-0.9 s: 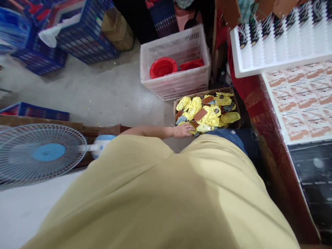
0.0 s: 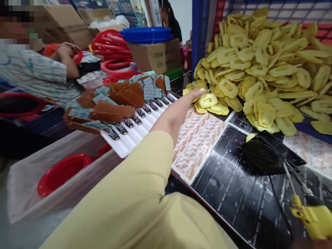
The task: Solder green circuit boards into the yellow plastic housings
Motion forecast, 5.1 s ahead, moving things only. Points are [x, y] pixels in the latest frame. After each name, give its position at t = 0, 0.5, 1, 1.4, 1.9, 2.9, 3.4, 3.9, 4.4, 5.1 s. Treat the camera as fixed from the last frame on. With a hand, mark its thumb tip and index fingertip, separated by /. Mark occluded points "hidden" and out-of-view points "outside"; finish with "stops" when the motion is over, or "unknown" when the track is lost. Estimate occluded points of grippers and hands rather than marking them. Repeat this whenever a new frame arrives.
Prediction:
yellow soldering gun: hidden hidden [285, 214] [256, 203] [238, 191] [254, 207] [246, 206] [244, 212] [251, 209] [263, 203]
yellow plastic housing: hidden hidden [216, 177] [218, 175] [219, 178] [229, 193] [224, 194] [221, 199] [220, 201] [219, 206]
yellow plastic housing: hidden hidden [219, 166] [206, 149] [198, 157] [213, 162] [226, 169] stops
yellow plastic housing: hidden [201, 119] [197, 127] [197, 127] [197, 127] [197, 127] [206, 149] [221, 152] [219, 149] [219, 149]
bunch of yellow plastic housings: [209, 102] [225, 125] stops
green circuit board with wires: hidden hidden hidden hidden hidden hidden hidden hidden [146, 82] [217, 187]
left hand: [212, 94]/[205, 85] [202, 139]/[209, 125] [222, 166]/[222, 160] [203, 158]/[209, 146] [193, 169]/[197, 159] [214, 157]/[211, 141] [198, 157]/[207, 148] [215, 157]/[221, 146] [149, 94]/[153, 89] [216, 186]/[212, 171]

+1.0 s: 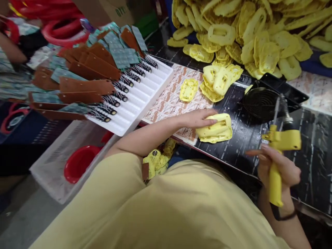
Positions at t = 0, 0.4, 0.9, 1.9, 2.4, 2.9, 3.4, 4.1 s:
yellow soldering gun: [278, 149] [253, 146] [237, 141] [251, 150] [244, 151] [243, 155] [248, 150] [260, 141]
yellow plastic housing: [215, 134] [216, 132] [218, 135] [229, 144] [224, 147] [221, 150] [221, 151] [220, 154]
yellow plastic housing: [217, 123] [202, 111] [195, 120] [211, 122] [224, 125] stops
yellow plastic housing: [189, 90] [189, 90] [189, 90] [189, 90] [202, 111] [217, 111] [215, 109] [215, 109]
green circuit board with wires: hidden hidden hidden hidden hidden hidden [105, 37] [216, 140]
left hand: [220, 122]/[219, 119] [201, 121]/[205, 109] [192, 133]/[195, 124] [211, 117]/[206, 104] [195, 122]/[203, 112] [212, 118]/[218, 106] [118, 55]/[121, 48] [216, 138]/[210, 129]
right hand: [248, 152]/[246, 149] [230, 150]/[235, 150] [225, 146]/[224, 146] [238, 154]/[236, 154] [233, 157]/[232, 157] [230, 158]/[227, 153] unknown

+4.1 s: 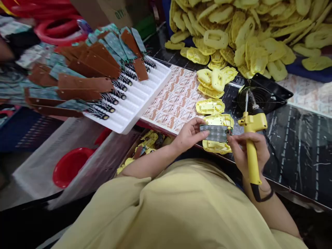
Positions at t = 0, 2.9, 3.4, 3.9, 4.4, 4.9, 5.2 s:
yellow soldering gun: [252, 131] [268, 164] [264, 163] [269, 157] [243, 149] [258, 177] [254, 176]
yellow plastic housing: [217, 145] [221, 140] stops
green circuit board with wires: [213, 133] hidden hidden hidden hidden [189, 123] [189, 124]
left hand: [213, 131]/[207, 124] [212, 135]/[214, 138] [212, 135]/[214, 138] [213, 135]/[215, 138] [214, 136]/[214, 138] [212, 137]/[211, 140] [212, 137]/[210, 140]
right hand: [226, 137]/[236, 140] [263, 167]/[261, 164] [258, 165]/[257, 162] [248, 165]/[253, 153] [226, 156]/[228, 149] [251, 178]/[255, 170] [247, 176]/[248, 176]

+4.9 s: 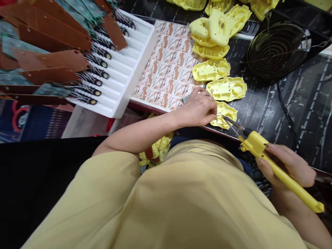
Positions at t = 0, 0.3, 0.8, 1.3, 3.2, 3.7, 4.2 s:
yellow soldering gun: [266, 155] [261, 153] hidden hidden [304, 143] [281, 132] [289, 132]
yellow plastic housing: [227, 89] [227, 89] [227, 89] [227, 89] [237, 96] stops
green circuit board with wires: [186, 100] [186, 100] [188, 99] [184, 100] [195, 107] stops
left hand: [213, 114]/[212, 117] [213, 113]/[211, 117] [212, 113]/[211, 117] [214, 114]/[213, 118] [225, 95]/[226, 98] stops
right hand: [258, 156]/[263, 147] [252, 153]/[253, 154] unknown

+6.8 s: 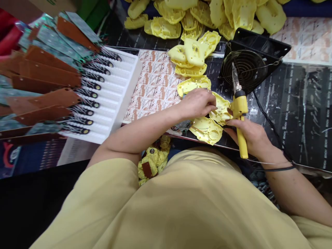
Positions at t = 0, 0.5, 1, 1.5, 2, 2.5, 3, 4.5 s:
yellow soldering gun: [241, 116] [289, 146] [270, 154] [248, 150] [262, 150] [260, 149] [257, 146] [269, 142]
right hand: [226, 127]/[223, 123] [284, 149]/[308, 131] [252, 152]/[260, 142] [236, 149]/[240, 149] [252, 150]/[256, 142] [249, 146]/[273, 135] [247, 144]/[260, 133] [252, 150]/[276, 134]

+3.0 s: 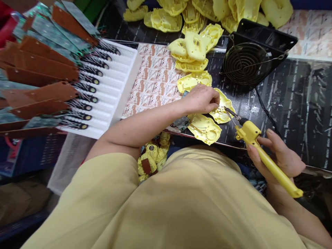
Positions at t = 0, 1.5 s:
yellow soldering gun: [258, 144] [270, 140]
right hand: [247, 141]/[261, 131] [253, 148]/[278, 131]

